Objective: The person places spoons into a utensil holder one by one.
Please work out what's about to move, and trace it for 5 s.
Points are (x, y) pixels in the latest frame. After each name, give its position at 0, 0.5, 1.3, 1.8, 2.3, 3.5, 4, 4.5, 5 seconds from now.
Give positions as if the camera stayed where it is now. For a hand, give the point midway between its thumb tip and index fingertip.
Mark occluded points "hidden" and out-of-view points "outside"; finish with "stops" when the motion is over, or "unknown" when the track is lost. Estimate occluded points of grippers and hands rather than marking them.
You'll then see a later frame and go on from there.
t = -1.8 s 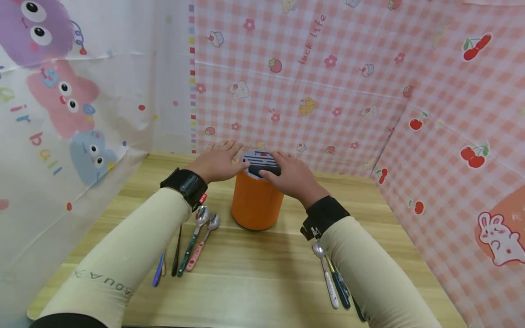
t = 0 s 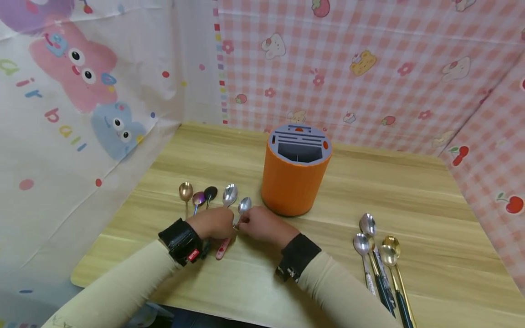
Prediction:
pink-handled silver spoon: (235, 226) (239, 229) (254, 195) (286, 138) (297, 138) hidden (299, 158) stops
green-handled silver spoon: (224, 208) (224, 208) (224, 208) (224, 208) (224, 208) (224, 208) (224, 208) (208, 224) (211, 224)
left hand: (228, 234) (237, 237) (251, 210) (275, 166) (285, 155) (273, 152) (233, 194) (217, 220) (221, 222)
right hand: (239, 226) (244, 226) (253, 193) (282, 142) (290, 139) (291, 147) (254, 190) (237, 220) (234, 221)

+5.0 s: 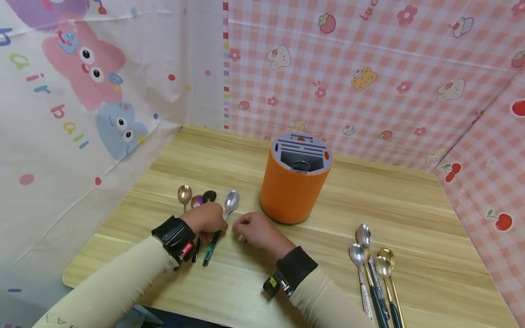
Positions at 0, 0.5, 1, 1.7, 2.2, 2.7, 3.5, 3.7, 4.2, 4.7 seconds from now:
green-handled silver spoon: (221, 227) (236, 226) (253, 199) (287, 136) (298, 129) (296, 145) hidden hidden hidden (290, 161)
left hand: (221, 226) (239, 223) (251, 214) (279, 164) (292, 153) (288, 159) (283, 156) (282, 154) (263, 172) (229, 214)
right hand: (234, 226) (240, 212) (253, 193) (286, 136) (297, 130) (294, 146) (294, 150) (292, 147) (263, 169) (238, 206)

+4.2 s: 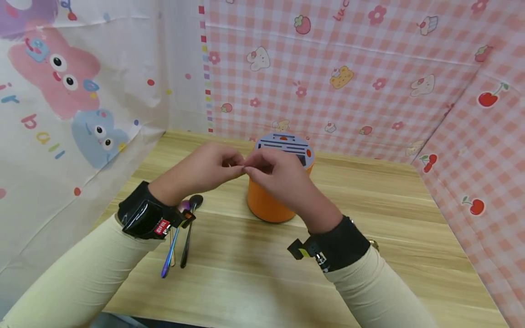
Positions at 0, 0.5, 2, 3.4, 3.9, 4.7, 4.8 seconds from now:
black spoon: (189, 231) (189, 231) (194, 231) (219, 219) (228, 205) (253, 172) (257, 165)
left hand: (245, 172) (215, 217) (193, 240) (218, 237) (227, 227) (254, 199) (258, 194)
right hand: (244, 170) (223, 208) (204, 232) (219, 216) (227, 201) (252, 166) (257, 159)

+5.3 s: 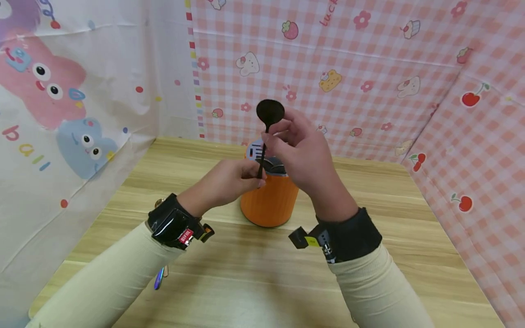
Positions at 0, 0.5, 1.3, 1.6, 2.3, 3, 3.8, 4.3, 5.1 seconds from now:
black spoon: (265, 141) (263, 143) (264, 150) (262, 155) (260, 160) (257, 164) stops
iridescent purple-blue spoon: (159, 277) (159, 277) (159, 277) (159, 277) (159, 277) (159, 277) (159, 277) (167, 242) (178, 236)
left hand: (263, 182) (268, 165) (262, 160) (260, 160) (248, 162) (218, 190) (175, 237) (171, 242) (184, 239)
right hand: (264, 128) (263, 126) (262, 139) (260, 147) (257, 150) (225, 188) (195, 238) (192, 249) (194, 239)

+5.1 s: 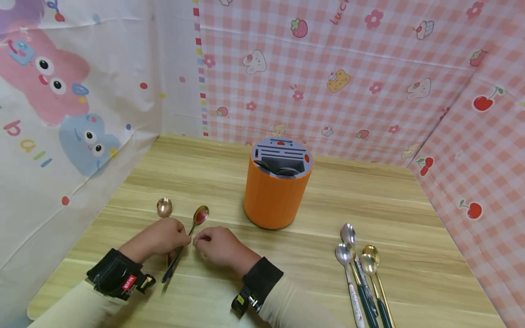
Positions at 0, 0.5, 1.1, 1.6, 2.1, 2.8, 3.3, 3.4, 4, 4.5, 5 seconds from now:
iridescent purple-blue spoon: (185, 244) (205, 241) (239, 199) (276, 141) (281, 141) (279, 154) hidden hidden hidden hidden hidden
left hand: (187, 240) (206, 238) (235, 221) (264, 173) (270, 162) (268, 163) (260, 159) (257, 159) (231, 174) (212, 207) (192, 235)
right hand: (196, 239) (209, 224) (237, 185) (271, 134) (275, 130) (272, 148) (270, 150) (270, 150) (248, 170) (218, 206) (192, 234)

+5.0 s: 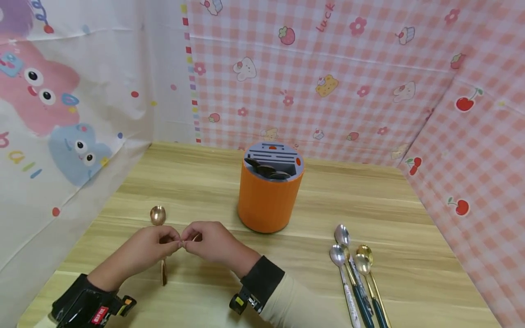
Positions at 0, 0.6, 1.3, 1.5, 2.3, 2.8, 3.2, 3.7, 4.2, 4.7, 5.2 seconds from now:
rose gold spoon: (161, 245) (162, 245) (167, 250) (175, 253) (222, 229) (243, 192) (254, 159) (259, 155) (263, 163) hidden hidden
left hand: (186, 241) (167, 256) (168, 263) (179, 264) (222, 245) (243, 212) (252, 179) (257, 168) (252, 165) (256, 167) (290, 199)
right hand: (185, 240) (182, 249) (187, 244) (188, 243) (218, 216) (239, 179) (246, 142) (248, 142) (258, 147) (265, 156) (290, 189)

